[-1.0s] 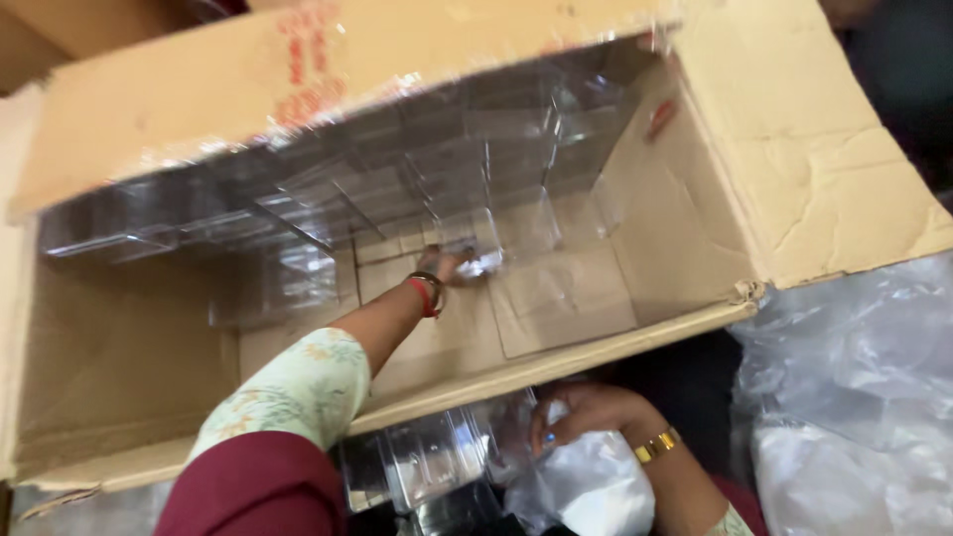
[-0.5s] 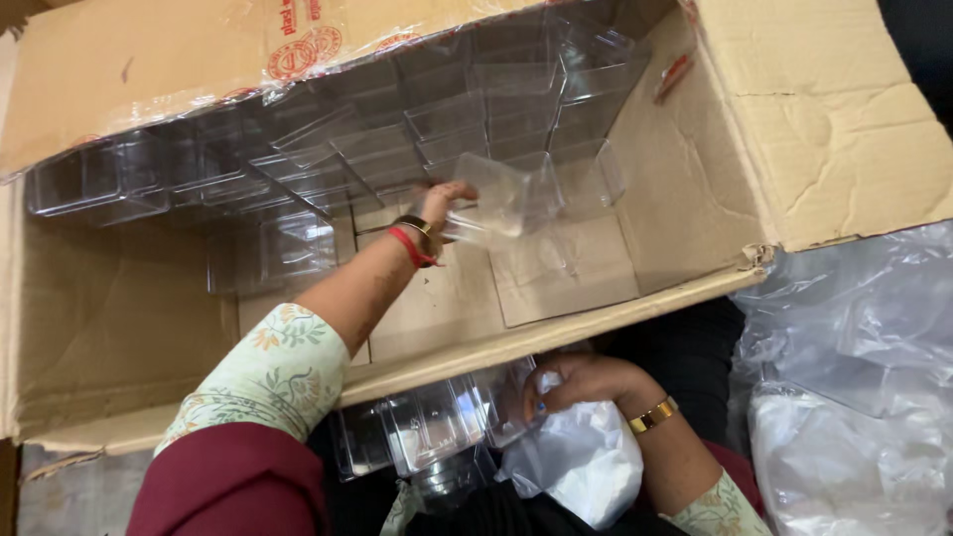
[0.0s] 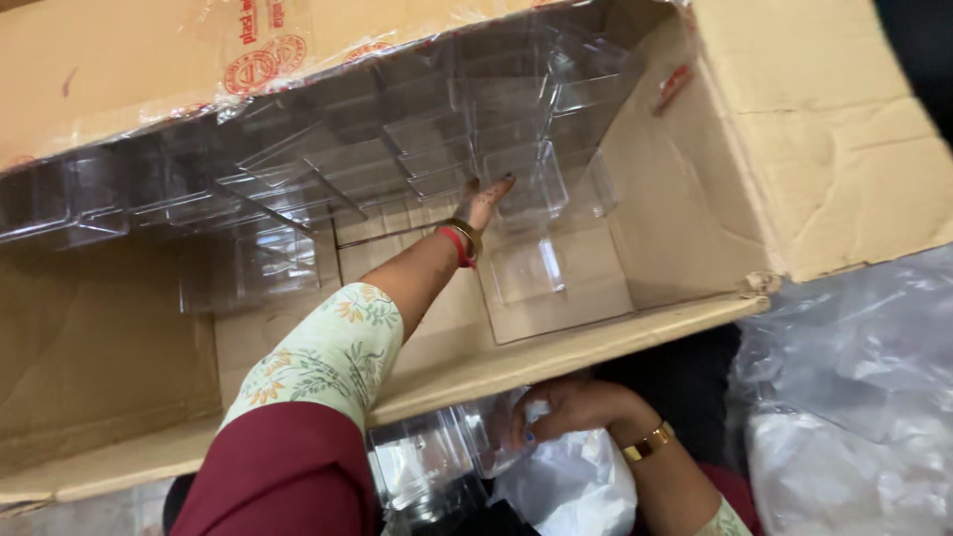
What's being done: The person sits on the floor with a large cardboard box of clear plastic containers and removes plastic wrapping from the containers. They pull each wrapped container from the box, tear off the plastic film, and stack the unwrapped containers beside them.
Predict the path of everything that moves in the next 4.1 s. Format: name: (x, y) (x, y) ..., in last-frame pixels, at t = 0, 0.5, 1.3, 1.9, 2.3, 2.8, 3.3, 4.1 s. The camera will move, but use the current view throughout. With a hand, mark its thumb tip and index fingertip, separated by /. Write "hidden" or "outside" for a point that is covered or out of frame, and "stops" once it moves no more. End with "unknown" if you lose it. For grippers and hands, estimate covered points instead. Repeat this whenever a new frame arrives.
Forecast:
clear plastic containers (small bunch): (518, 185) (526, 182) (535, 189) (514, 196) (502, 198) (527, 197) (529, 196) outside
bundle of translucent white plastic bags: (569, 479) (568, 484) (565, 476) (568, 474) (566, 475) (567, 474) (564, 467) (642, 450)
left hand: (508, 173)/(502, 169) (511, 186)/(489, 187) (530, 197)/(472, 181) (502, 202)/(488, 178) (489, 179)/(465, 164) (516, 200)/(486, 203) (514, 194)/(476, 178) outside/(213, 510)
right hand: (536, 442)/(523, 442) (536, 439)/(510, 422) (530, 443)/(516, 437) (532, 435)/(519, 426) (531, 434)/(511, 419) (529, 436)/(511, 421) (535, 426)/(515, 407) (651, 384)/(639, 383)

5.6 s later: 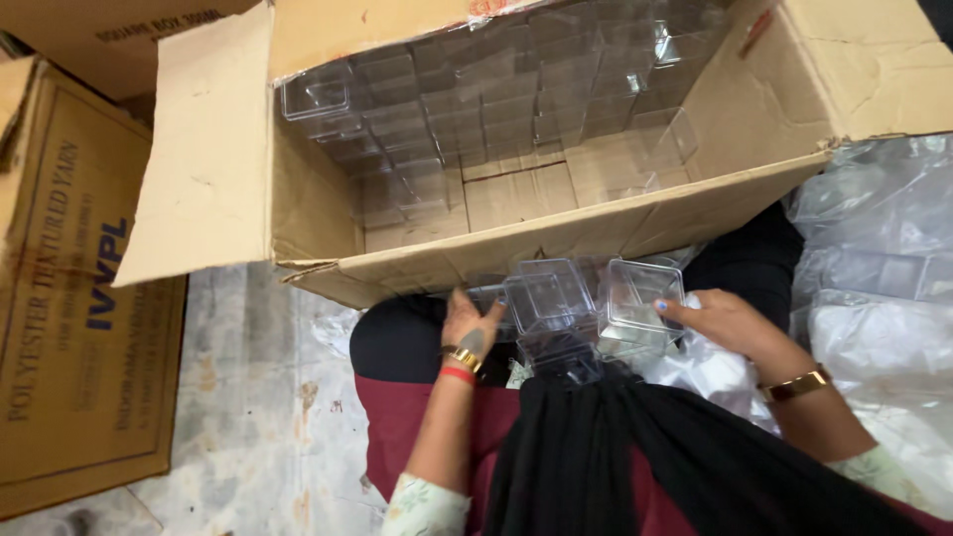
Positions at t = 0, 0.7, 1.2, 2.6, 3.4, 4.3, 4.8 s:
clear plastic containers (small bunch): (545, 298) (539, 326) (579, 385) (579, 373) (580, 374) (575, 363) (440, 324)
bundle of translucent white plastic bags: (706, 375) (712, 346) (676, 340) (687, 347) (681, 342) (676, 342) (691, 334)
left hand: (502, 300)/(460, 285) (493, 341)/(472, 285) (584, 414)/(535, 310) (580, 414)/(523, 313) (580, 412)/(524, 315) (582, 409)/(537, 314) (402, 329)/(427, 316)
right hand: (663, 306)/(671, 321) (602, 391)/(591, 293) (632, 418)/(583, 312) (604, 414)/(584, 316) (601, 417)/(579, 319) (590, 413)/(578, 321) (608, 393)/(582, 335)

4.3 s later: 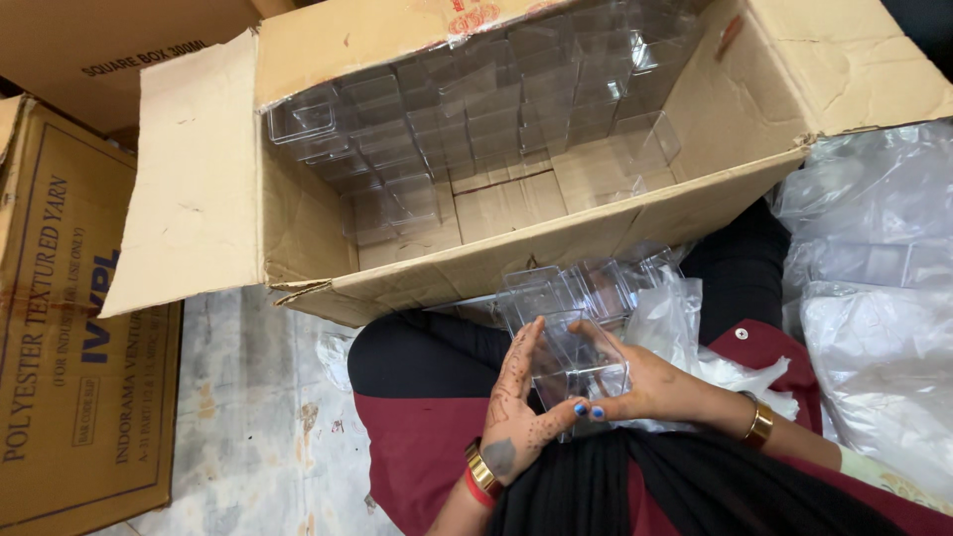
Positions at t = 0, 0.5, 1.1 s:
clear plastic containers (small bunch): (575, 366) (439, 336) (563, 290)
left hand: (584, 411)/(535, 320) (401, 343)/(426, 329) (585, 321)/(570, 266)
right hand: (593, 415)/(575, 324) (609, 394)/(580, 338) (686, 305)/(676, 283)

